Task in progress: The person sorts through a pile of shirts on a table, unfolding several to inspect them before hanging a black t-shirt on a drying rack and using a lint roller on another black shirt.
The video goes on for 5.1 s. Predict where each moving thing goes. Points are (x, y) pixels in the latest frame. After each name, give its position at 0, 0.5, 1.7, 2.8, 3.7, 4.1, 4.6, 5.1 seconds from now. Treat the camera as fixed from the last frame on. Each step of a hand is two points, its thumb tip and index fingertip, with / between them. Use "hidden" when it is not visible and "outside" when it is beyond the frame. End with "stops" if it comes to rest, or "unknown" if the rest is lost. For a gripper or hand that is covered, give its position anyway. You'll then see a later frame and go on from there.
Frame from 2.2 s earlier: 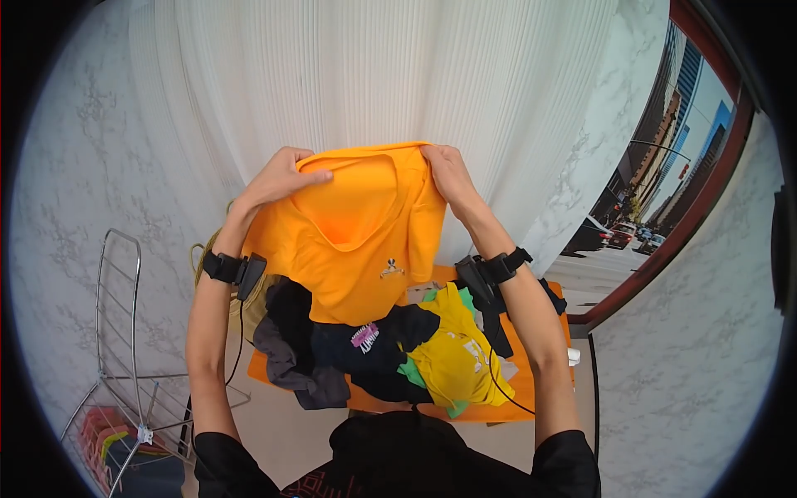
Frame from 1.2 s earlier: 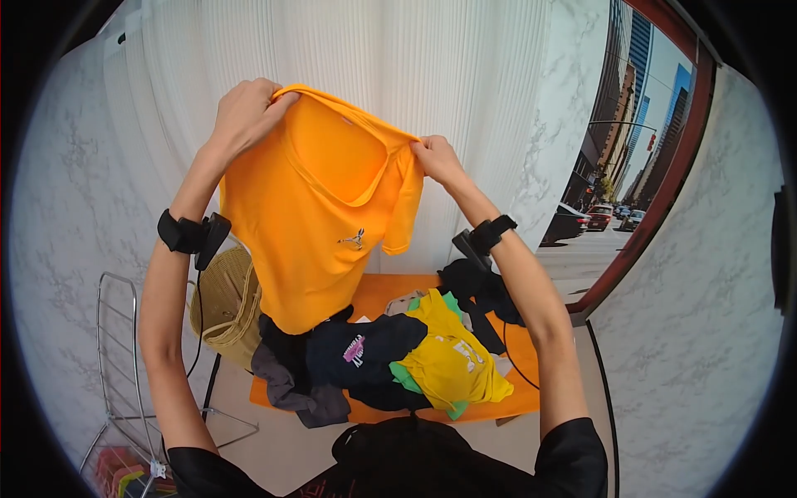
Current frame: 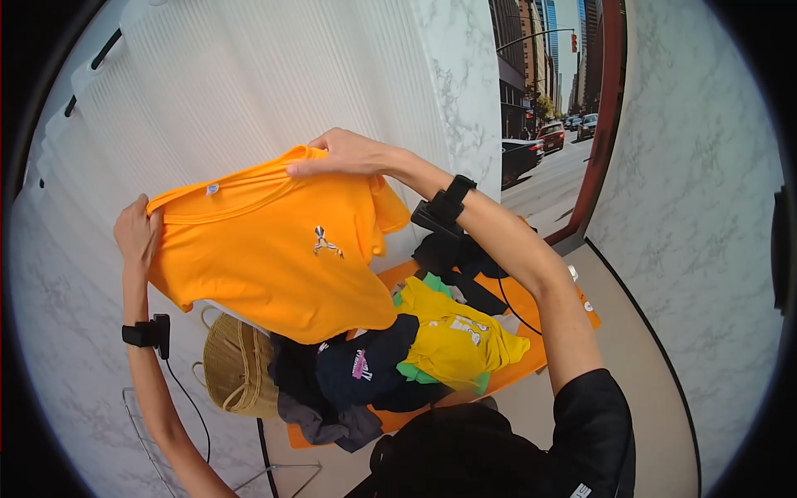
orange t-shirt: (280, 249) (290, 258) (491, 233) (499, 239) stops
navy t-shirt with pink and white print: (364, 361) (364, 361) (364, 361) (323, 323) (302, 272) (291, 289) (312, 301) (281, 335)
left hand: (152, 207)/(144, 215) (144, 206)/(136, 213) (359, 404)/(366, 403) (320, 327)/(318, 322) (228, 225)/(244, 234) (242, 216)/(260, 228) (255, 278)/(258, 296) (251, 252)/(250, 253)
right hand: (295, 172)/(312, 176) (334, 183)/(353, 194) (500, 205)/(502, 206) (333, 283)/(337, 287) (321, 211)/(332, 214) (311, 248)/(310, 238) (333, 192)/(342, 203) (325, 410)/(298, 388)

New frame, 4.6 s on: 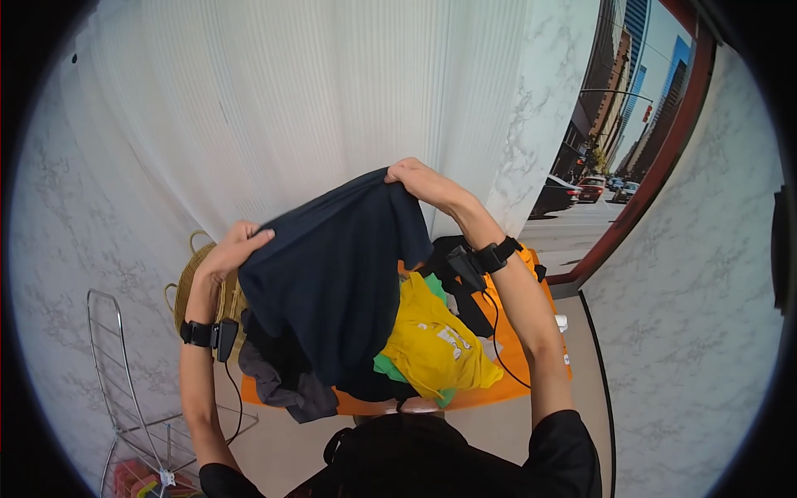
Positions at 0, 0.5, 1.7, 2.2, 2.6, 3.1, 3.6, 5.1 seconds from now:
navy t-shirt with pink and white print: (330, 280) (287, 306) (321, 231) (500, 193) (512, 259) (517, 264) stops
black t-shirt with pink and white print: (280, 352) (280, 352) (280, 352) (280, 352) (280, 352) (280, 352) (288, 321) (367, 243)
left hand: (271, 231)/(268, 251) (274, 200)/(272, 201) (233, 123)/(273, 118) (392, 191)/(407, 181) (334, 369)/(341, 369) (295, 377)/(293, 377) (280, 345)/(266, 347) (371, 268)/(338, 254)
right hand: (390, 172)/(394, 186) (315, 400)/(293, 371) (360, 156)/(356, 155) (557, 154)/(545, 142) (520, 263)/(522, 254) (492, 299)/(493, 289) (341, 336)/(343, 328) (339, 157)/(340, 182)

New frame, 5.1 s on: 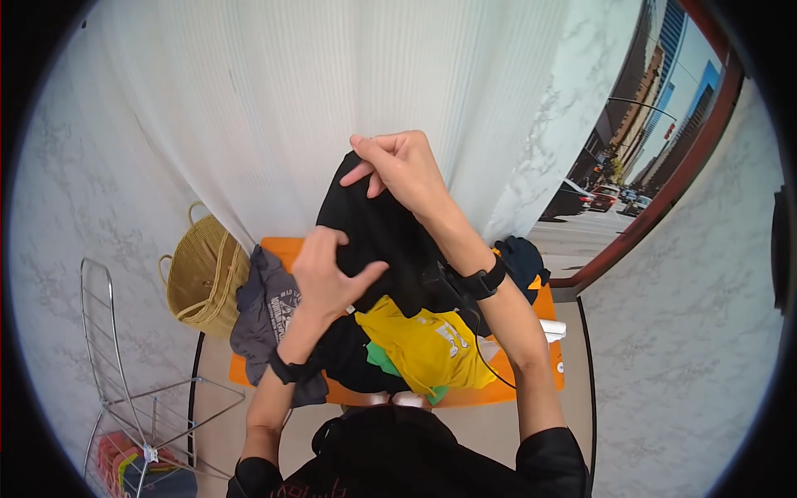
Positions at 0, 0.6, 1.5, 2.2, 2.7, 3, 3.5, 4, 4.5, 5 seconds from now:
black t-shirt with pink and white print: (380, 237) (444, 230) (362, 245) (394, 235) (394, 250) (369, 231) (398, 183) (358, 174) (212, 180) (244, 211)
left hand: (379, 261)/(344, 243) (405, 236)/(425, 225) (321, 159)/(335, 177) (307, 230)/(306, 186) (402, 186)/(406, 154) (373, 116)/(364, 126) (273, 101)/(263, 141) (222, 37)/(232, 61) (206, 22)/(202, 51) (169, 50)/(167, 85)
right hand: (356, 137)/(354, 164) (466, 119)/(448, 147) (403, 210)/(394, 206) (421, 161)/(398, 150) (384, 168)/(374, 158) (408, 227)/(411, 213) (500, 108)/(494, 110) (490, 136)/(496, 137) (446, 150)/(443, 150) (292, 212)/(292, 207)

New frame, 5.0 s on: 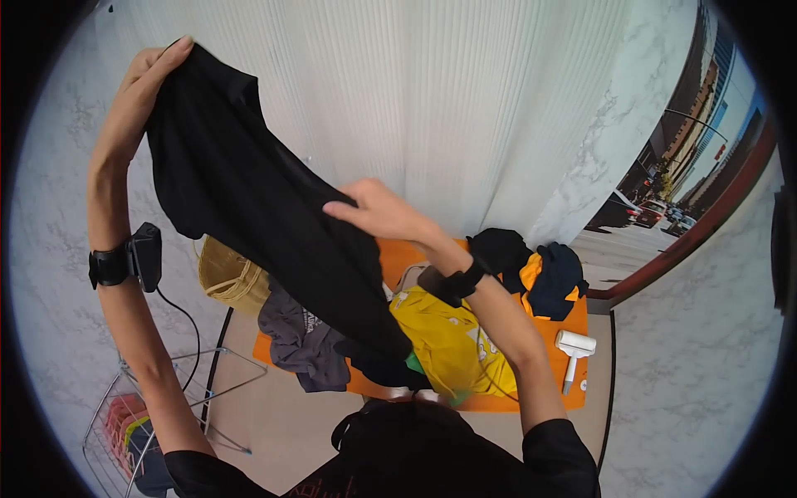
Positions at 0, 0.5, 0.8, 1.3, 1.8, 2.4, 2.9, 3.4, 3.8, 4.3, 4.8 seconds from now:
black t-shirt with pink and white print: (274, 205) (415, 198) (496, 216) (574, 252) (543, 283) stops
gray t-shirt with expedition print: (303, 339) (303, 339) (303, 339) (303, 339) (303, 339) (272, 291) (265, 289) (266, 281) (242, 288) (295, 291) (289, 289)
dark slate t-shirt with white script: (327, 376) (327, 376) (327, 376) (327, 376) (327, 376) (327, 376) (327, 376) (327, 376) (286, 361) (313, 361) (307, 352)
left hand: (186, 36)/(187, 72) (298, 65)/(320, 90) (547, 213)/(557, 192) (390, 333)/(395, 331) (313, 371)/(316, 370) (327, 323)/(321, 314) (295, 297)/(280, 286) (281, 278)/(275, 274) (237, 230)/(236, 229) (263, 231)/(278, 239) (254, 231)/(269, 239)
right hand: (327, 207)/(329, 201) (507, 125)/(495, 145) (557, 175)/(537, 187) (598, 210)/(604, 205) (540, 289)/(559, 273) (452, 358)/(465, 343) (432, 357)/(442, 344) (436, 361)/(448, 349) (391, 316)/(399, 298) (370, 355)/(387, 328) (354, 288)/(354, 280)

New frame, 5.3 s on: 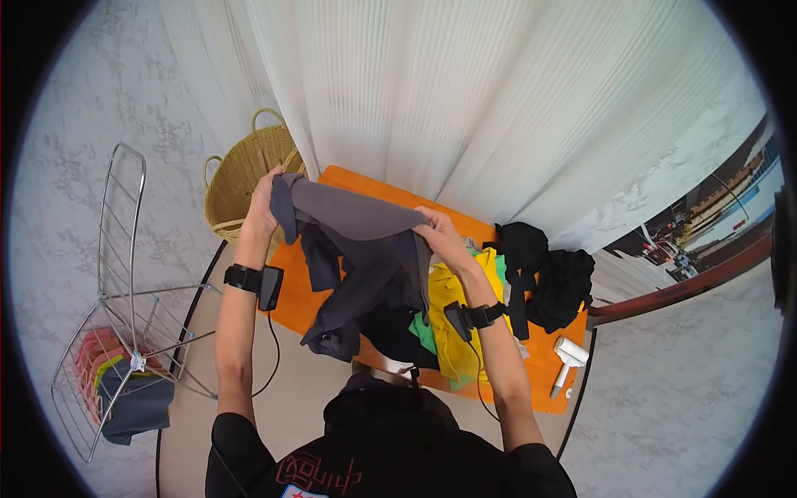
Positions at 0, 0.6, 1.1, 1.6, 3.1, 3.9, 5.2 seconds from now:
gray t-shirt with expedition print: (367, 230) (428, 224) (457, 172) (481, 153) (522, 138) (384, 66) (411, 155)
dark slate t-shirt with white script: (334, 299) (334, 267) (317, 284) (341, 287) stops
left hand: (281, 165)/(297, 174) (249, 205)/(260, 209) (266, 268)/(265, 278) (452, 143)/(417, 95) (638, 0)/outside unknown
right hand: (409, 225)/(398, 224) (482, 177)/(466, 186) (570, 26)/(538, 31) outside (700, 157)/(683, 63) (482, 236)/(480, 230) (618, 164)/(610, 170)

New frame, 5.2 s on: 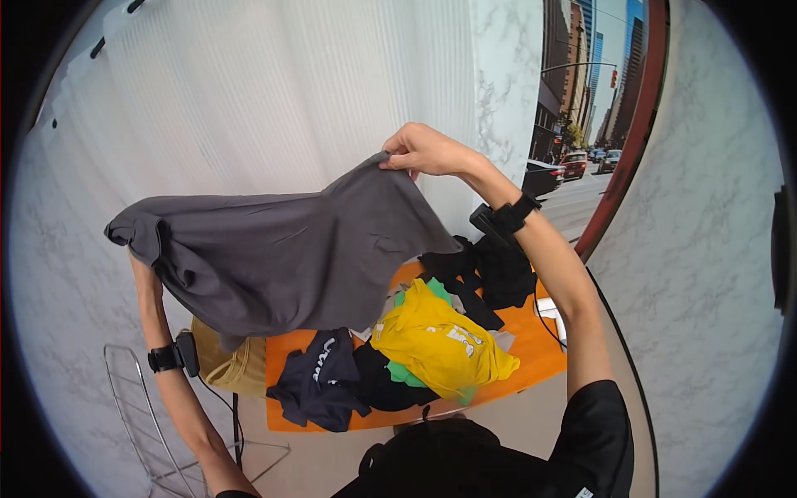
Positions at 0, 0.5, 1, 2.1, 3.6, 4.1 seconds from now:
gray t-shirt with expedition print: (293, 255) (266, 252) (407, 360) (383, 370) (410, 262) (410, 262)
dark slate t-shirt with white script: (319, 380) (319, 380) (319, 380) (319, 380) (314, 372) (247, 330)
left hand: (150, 223)/(152, 215) (143, 244)/(144, 230) (421, 421)/(422, 415) (404, 425)/(396, 409) (304, 396)/(299, 393) (191, 307)/(189, 326)
right hand: (382, 164)/(388, 170) (397, 150)/(392, 147) (492, 342)/(488, 335) (427, 365)/(427, 350) (340, 378)/(333, 358) (282, 269)/(282, 268)

